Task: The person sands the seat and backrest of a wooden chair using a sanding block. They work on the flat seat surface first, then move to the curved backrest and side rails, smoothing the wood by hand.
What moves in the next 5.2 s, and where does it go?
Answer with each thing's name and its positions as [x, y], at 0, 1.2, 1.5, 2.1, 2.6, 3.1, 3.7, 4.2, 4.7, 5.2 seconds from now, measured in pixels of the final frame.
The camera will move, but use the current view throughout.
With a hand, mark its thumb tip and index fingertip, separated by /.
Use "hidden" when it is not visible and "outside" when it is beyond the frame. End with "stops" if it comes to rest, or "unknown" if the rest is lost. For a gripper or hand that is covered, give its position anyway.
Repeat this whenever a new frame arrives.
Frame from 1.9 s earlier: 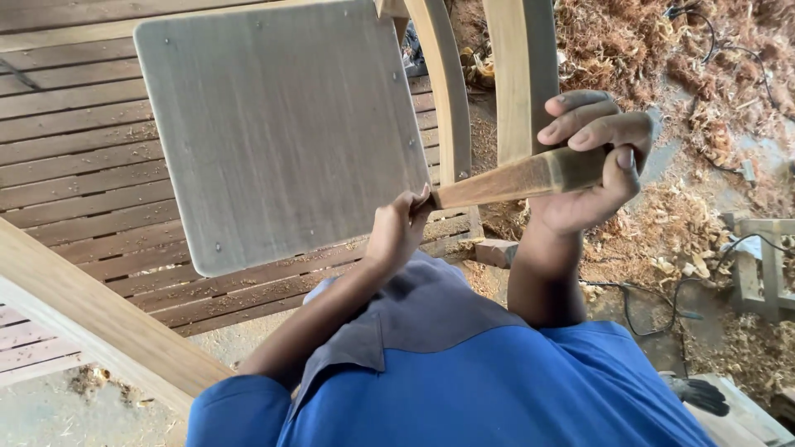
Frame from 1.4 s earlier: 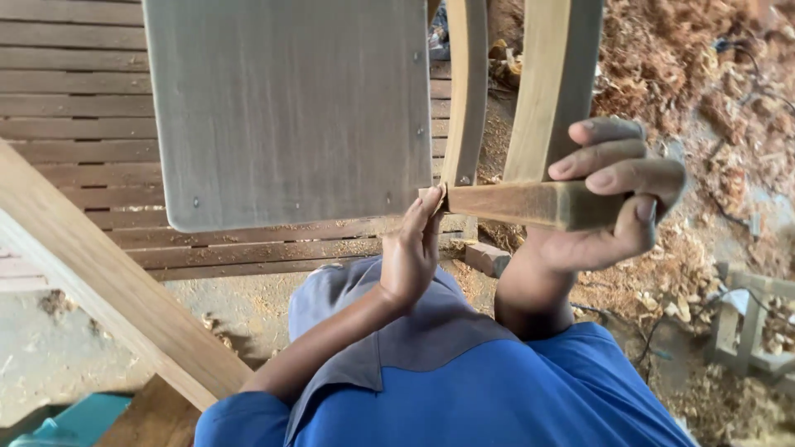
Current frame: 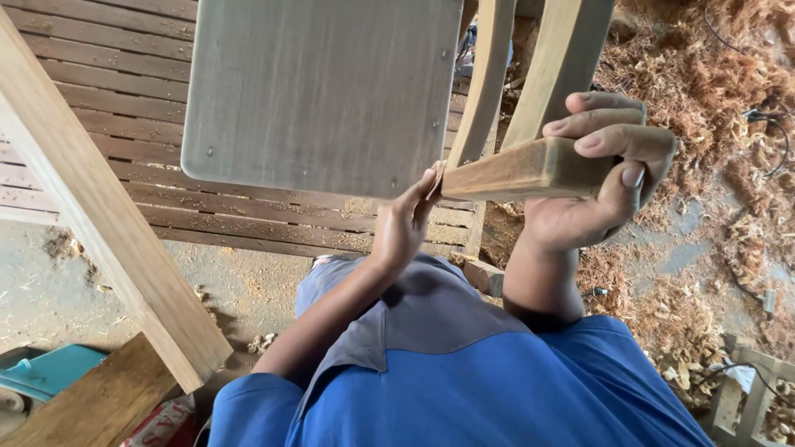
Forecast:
folded piece of brown sandpaper: [439, 184] [430, 190] [435, 184] [475, 190] [513, 171] [495, 170] [441, 131] [483, 112] outside [496, 22]
left hand: [436, 201]/[436, 172] [425, 203]/[429, 173] [423, 209]/[436, 174] [465, 219]/[470, 181] [493, 196]/[518, 159] [467, 210]/[499, 172] [419, 130]/[449, 114] [492, 133]/[489, 122] [517, 17]/[493, 4] [519, 6]/outside
right hand: [634, 167]/[594, 153] [599, 175]/[576, 157] [617, 179]/[591, 159] [622, 190]/[594, 159] [613, 193]/[587, 151] [616, 199]/[599, 163] [602, 222]/[578, 189] [592, 222]/[564, 195] [594, 223]/[570, 194] [590, 207]/[583, 167]

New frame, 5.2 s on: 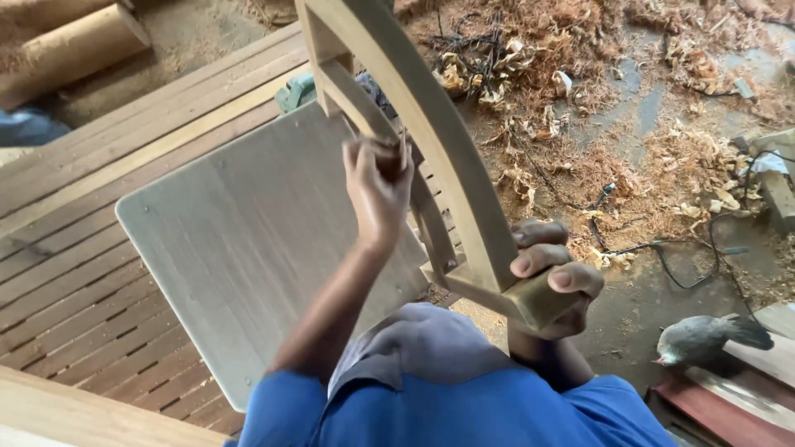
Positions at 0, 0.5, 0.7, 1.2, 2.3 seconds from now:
folded piece of brown sandpaper: [389, 155] [345, 89] [334, 120] [418, 250] [311, 234]
left hand: [396, 132]/[383, 130] [362, 82]/[350, 97] [348, 115]/[326, 111] [421, 255]/[407, 239] [313, 234]/[294, 228]
right hand: [577, 300]/[551, 283] [581, 273]/[549, 255] [557, 217]/[524, 221] [558, 205]/[528, 210] [626, 257]/[557, 253]

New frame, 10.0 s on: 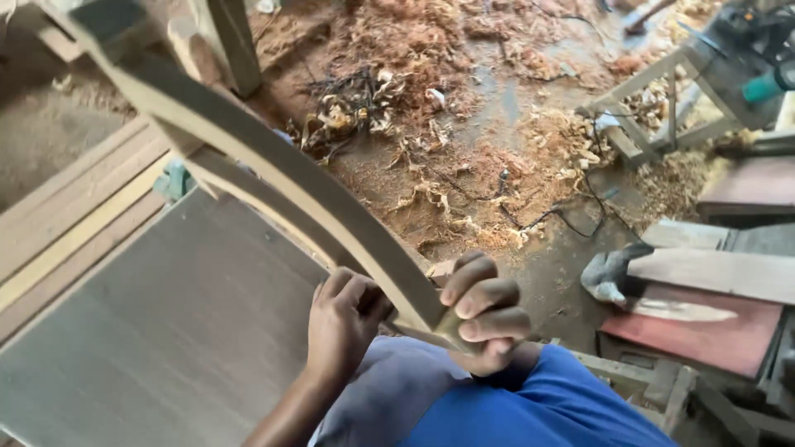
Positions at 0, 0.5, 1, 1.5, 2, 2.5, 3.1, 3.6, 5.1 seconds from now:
folded piece of brown sandpaper: [371, 299] [372, 281] [364, 289] [351, 300] [343, 267] [299, 219] [196, 154] [189, 151] [216, 164]
left hand: [387, 295]/[377, 298] [393, 281]/[386, 281] [385, 293]/[377, 286] [380, 304]/[363, 307] [378, 275]/[369, 264] [329, 223]/[309, 206] [211, 156]/[177, 147] [202, 152]/[185, 141] [224, 142]/[226, 170]
right hand: [504, 341]/[470, 332] [508, 339]/[473, 324] [506, 340]/[468, 327] [495, 346]/[461, 334] [499, 335]/[463, 324] [494, 337]/[464, 325] [489, 333]/[464, 321] [490, 333]/[464, 324] [489, 341]/[467, 324]

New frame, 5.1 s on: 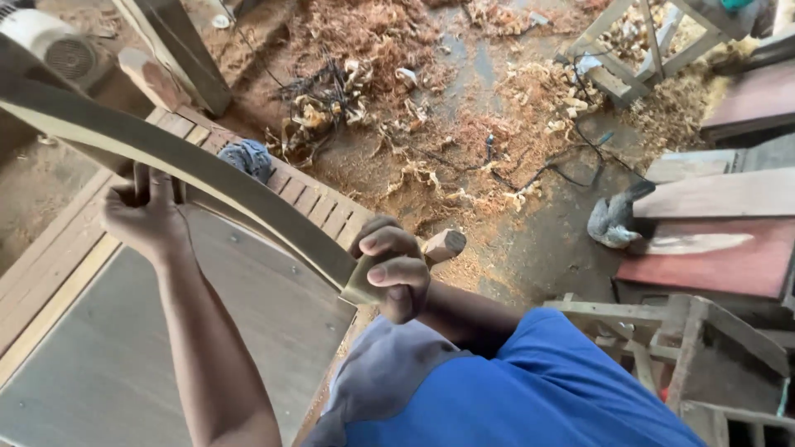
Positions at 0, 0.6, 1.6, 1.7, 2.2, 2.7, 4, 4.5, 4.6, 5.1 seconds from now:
folded piece of brown sandpaper: [155, 186] [252, 241] [127, 180] [163, 198] [208, 219] [321, 289] [168, 190] [220, 226] [186, 206] [279, 258]
left hand: [159, 164]/[165, 189] [267, 225]/[253, 249] [141, 170]/[136, 172] [177, 186]/[178, 189] [226, 212]/[224, 236] [332, 281]/[317, 297] [180, 189]/[189, 190] [248, 208]/[233, 239] [212, 188]/[196, 216] [290, 254]/[288, 265]

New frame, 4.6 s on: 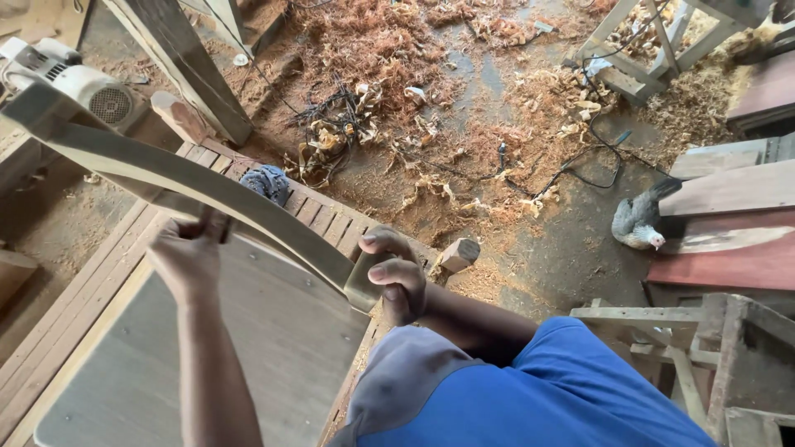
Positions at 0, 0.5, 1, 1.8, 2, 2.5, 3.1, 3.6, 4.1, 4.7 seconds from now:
folded piece of brown sandpaper: [209, 226] [293, 270] [234, 229] [193, 205] [170, 197] [283, 249] [253, 239] [191, 221] [314, 287] [329, 299]
left hand: [231, 209]/[217, 235] [303, 266]/[301, 276] [246, 223]/[235, 241] [205, 191]/[197, 211] [189, 188]/[180, 210] [296, 236]/[287, 255] [252, 225]/[243, 254] [194, 212]/[196, 229] [325, 272]/[309, 302] [331, 285]/[324, 317]
right hand: [390, 292]/[370, 277] [398, 289]/[377, 284] [404, 290]/[388, 281] [410, 284]/[395, 273] [410, 285]/[394, 272] [411, 291]/[395, 278] [409, 291]/[398, 274] [387, 294]/[368, 285] [389, 292]/[365, 275] [398, 294]/[370, 277]

